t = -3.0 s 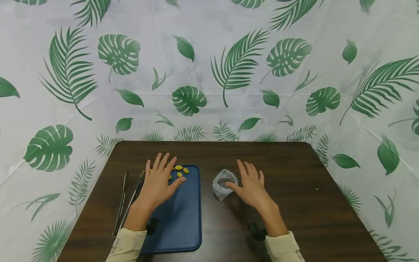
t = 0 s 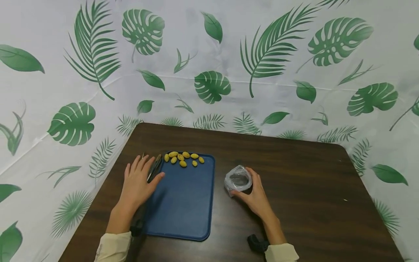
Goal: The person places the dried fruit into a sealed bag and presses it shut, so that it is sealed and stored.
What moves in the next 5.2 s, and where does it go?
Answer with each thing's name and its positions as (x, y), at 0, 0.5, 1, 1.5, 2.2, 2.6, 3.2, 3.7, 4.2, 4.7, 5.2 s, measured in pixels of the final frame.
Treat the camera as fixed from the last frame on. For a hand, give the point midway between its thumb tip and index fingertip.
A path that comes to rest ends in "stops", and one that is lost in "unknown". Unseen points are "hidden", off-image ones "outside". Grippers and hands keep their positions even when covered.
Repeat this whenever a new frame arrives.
metal tongs: (149, 178) (149, 178) (149, 178) (149, 178) (142, 181) (140, 182) (134, 181) (131, 178) (132, 178) (140, 180) (153, 178)
left hand: (161, 166) (151, 168) (144, 172) (146, 175) (145, 176) (140, 177) (139, 173) (136, 171) (140, 170) (151, 173) (161, 174)

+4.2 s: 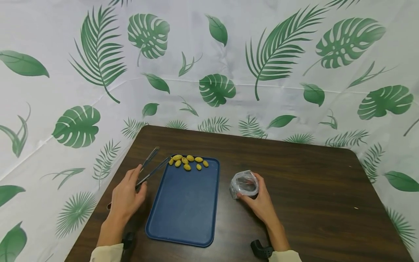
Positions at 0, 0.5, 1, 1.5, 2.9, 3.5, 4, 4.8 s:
metal tongs: (137, 182) (145, 184) (157, 182) (161, 182) (166, 181) (172, 177) (176, 178) (187, 179)
yellow oval dried fruit: (187, 167) (187, 167) (187, 167) (187, 167) (189, 165) (198, 161) (202, 160) (213, 165)
left hand: (145, 174) (156, 176) (166, 178) (169, 177) (173, 179) (178, 177) (182, 177) (192, 178)

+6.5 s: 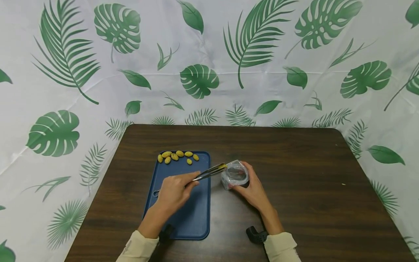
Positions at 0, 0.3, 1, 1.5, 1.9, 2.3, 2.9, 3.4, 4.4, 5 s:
metal tongs: (193, 178) (196, 178) (203, 178) (201, 175) (193, 175) (186, 176) (179, 176) (174, 176) stops
yellow oval dried fruit: (223, 167) (226, 167) (233, 168) (239, 175) stops
left hand: (202, 178) (206, 177) (213, 177) (211, 174) (202, 173) (197, 174) (189, 172) (183, 172) (179, 173) (178, 173)

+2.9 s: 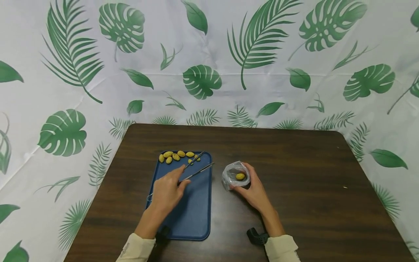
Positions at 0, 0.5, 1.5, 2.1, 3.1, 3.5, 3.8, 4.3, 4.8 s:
metal tongs: (181, 176) (175, 177) (172, 177) (173, 177) (170, 178) (168, 176) (168, 176) (169, 175) (173, 174)
small yellow oval dried fruit: (190, 161) (190, 161) (190, 161) (190, 161) (190, 160) (189, 157) (189, 155) (191, 153) (197, 154)
left hand: (190, 173) (185, 173) (181, 173) (180, 173) (178, 174) (176, 173) (176, 172) (177, 171) (181, 171)

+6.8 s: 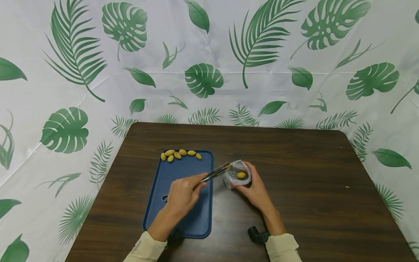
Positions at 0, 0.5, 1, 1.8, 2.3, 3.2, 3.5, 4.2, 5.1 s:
metal tongs: (201, 180) (205, 182) (207, 181) (198, 179) (192, 178) (181, 176) (175, 177) (166, 177) (159, 177)
left hand: (210, 179) (215, 180) (216, 180) (207, 177) (201, 174) (188, 173) (184, 172) (175, 172) (166, 173)

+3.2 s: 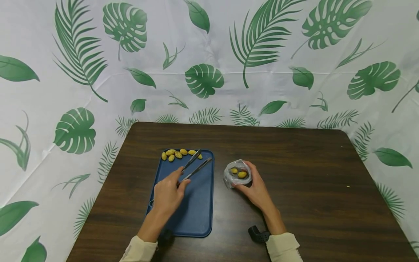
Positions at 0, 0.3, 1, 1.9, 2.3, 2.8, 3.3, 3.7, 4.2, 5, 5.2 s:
metal tongs: (181, 176) (176, 177) (167, 177) (160, 177) (157, 177) (156, 178) (156, 177) (155, 177) (154, 175) (157, 175) (161, 174)
yellow oval dried fruit: (172, 158) (172, 158) (172, 158) (172, 158) (172, 158) (172, 158) (172, 158) (171, 157) (172, 152) (179, 151) (183, 151)
left hand: (189, 174) (185, 173) (176, 173) (167, 173) (163, 173) (161, 173) (161, 174) (161, 174) (160, 170) (165, 170) (168, 170)

